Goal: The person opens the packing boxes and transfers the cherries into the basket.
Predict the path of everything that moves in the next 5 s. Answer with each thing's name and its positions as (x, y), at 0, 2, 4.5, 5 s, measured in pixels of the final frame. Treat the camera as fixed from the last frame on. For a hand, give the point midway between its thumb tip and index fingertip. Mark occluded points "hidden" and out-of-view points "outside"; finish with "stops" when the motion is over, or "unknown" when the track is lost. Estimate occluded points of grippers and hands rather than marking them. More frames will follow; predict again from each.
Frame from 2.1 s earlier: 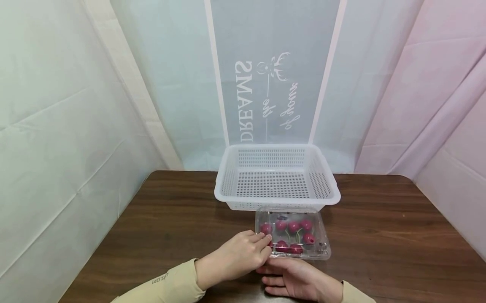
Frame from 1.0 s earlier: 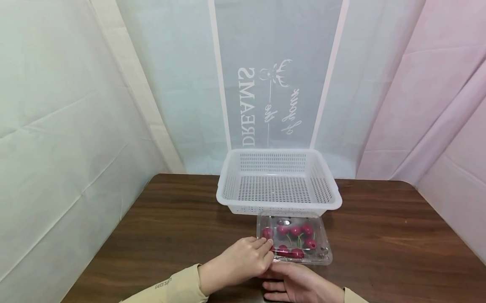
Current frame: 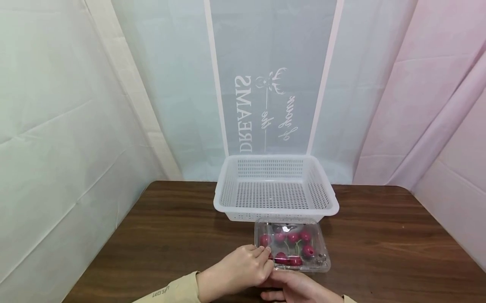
left hand: (271, 265) (332, 279) (340, 268) (340, 269)
right hand: (266, 277) (333, 287) unknown

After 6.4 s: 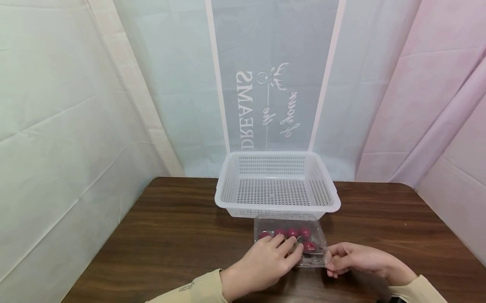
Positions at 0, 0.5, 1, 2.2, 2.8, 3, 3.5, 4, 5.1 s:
clear plastic clamshell box: (291, 242) (290, 243) (296, 248) (298, 258) (292, 258) (288, 258) (284, 260) (276, 261) (270, 261)
left hand: (302, 254) (296, 250) (301, 242) (290, 227) (271, 223) (265, 223) (248, 224) (233, 231) (212, 255)
right hand: (337, 271) (338, 271) (347, 268) (352, 257) (346, 254) (344, 252) (339, 250) (337, 247) (326, 239)

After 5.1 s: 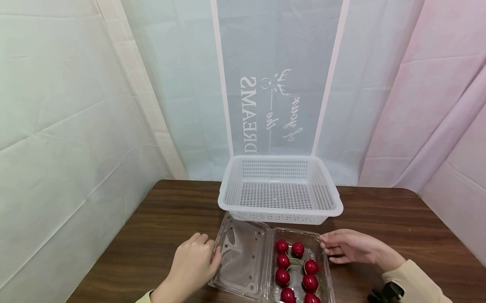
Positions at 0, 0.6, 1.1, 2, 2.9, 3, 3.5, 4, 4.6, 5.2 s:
left hand: (215, 256) (213, 258) (216, 257) (223, 259) (225, 260) (225, 259) (249, 247) (269, 247) (272, 250) (272, 250)
right hand: (328, 243) (323, 234) (323, 235) (324, 232) (323, 231) (323, 231) (330, 227) (328, 229) (313, 232) (294, 245)

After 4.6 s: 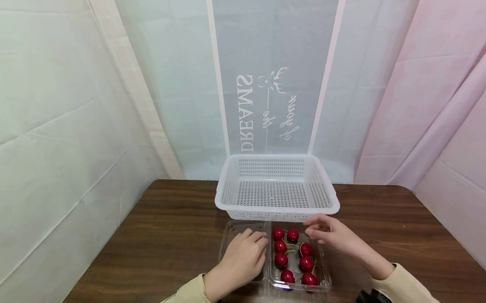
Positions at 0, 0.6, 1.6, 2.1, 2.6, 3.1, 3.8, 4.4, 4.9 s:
red cherry: (281, 261) (281, 261) (280, 261) (279, 262) (280, 260) (281, 253) (285, 234) (285, 214) (281, 198)
right hand: (311, 230) (291, 244) (283, 267) (281, 269) (282, 268) (284, 259) (286, 237) (287, 216) (282, 201)

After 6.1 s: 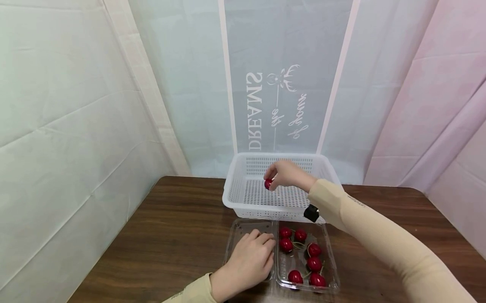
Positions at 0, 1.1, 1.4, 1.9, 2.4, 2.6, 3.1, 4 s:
red cherry: (269, 183) (258, 174) (256, 174) (249, 177) (249, 183) (250, 187) (249, 192) (246, 194)
right hand: (271, 187) (262, 176) (259, 176) (251, 179) (252, 185) (253, 190) (252, 195) (249, 194)

